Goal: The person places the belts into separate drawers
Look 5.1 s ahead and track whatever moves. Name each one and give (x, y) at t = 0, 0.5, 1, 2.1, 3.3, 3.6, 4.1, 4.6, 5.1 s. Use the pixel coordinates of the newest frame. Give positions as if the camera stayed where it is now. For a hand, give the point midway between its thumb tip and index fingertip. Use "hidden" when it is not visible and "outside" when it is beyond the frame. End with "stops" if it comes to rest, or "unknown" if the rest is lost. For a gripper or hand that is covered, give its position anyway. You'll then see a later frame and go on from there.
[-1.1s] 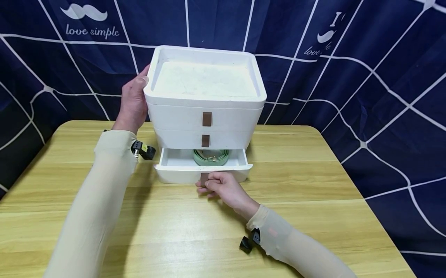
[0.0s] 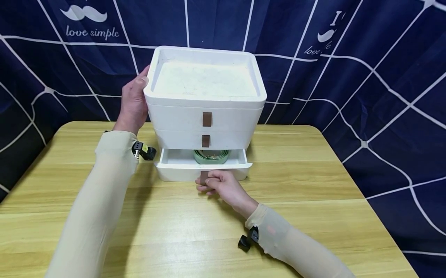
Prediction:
right hand: (210, 183) (209, 181) (211, 181) (209, 176) (212, 175) (209, 173) stops

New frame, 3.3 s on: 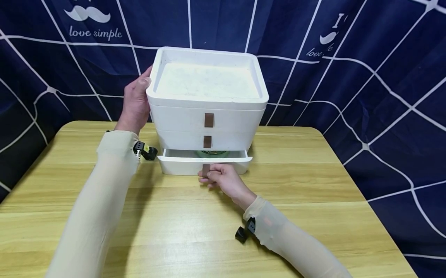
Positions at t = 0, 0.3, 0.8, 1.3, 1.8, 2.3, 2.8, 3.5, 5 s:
right hand: (213, 176) (211, 174) (211, 173) (212, 174) (211, 172) (210, 171) (209, 168) (209, 165) (209, 162)

